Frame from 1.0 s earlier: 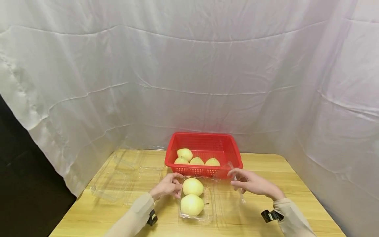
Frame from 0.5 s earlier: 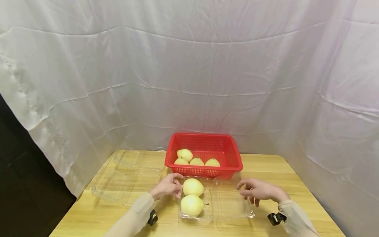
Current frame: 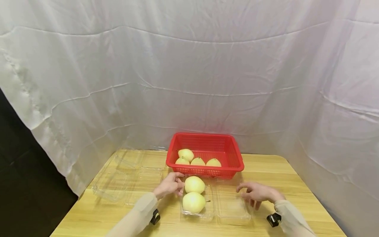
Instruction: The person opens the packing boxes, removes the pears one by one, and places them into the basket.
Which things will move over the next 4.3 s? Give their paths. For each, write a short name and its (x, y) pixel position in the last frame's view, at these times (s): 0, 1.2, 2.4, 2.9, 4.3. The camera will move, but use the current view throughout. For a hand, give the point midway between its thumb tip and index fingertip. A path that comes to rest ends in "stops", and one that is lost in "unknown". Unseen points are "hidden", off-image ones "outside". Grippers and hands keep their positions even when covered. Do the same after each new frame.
yellow pear: (194, 202) (194, 202) (196, 200) (197, 196) (192, 167)
left hand: (186, 180) (195, 186) (204, 201) (204, 193) (195, 163)
right hand: (239, 193) (238, 167) (232, 169) stops

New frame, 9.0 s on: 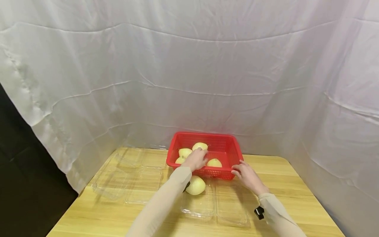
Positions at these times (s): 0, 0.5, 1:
left hand: (209, 156) (206, 158) (202, 159)

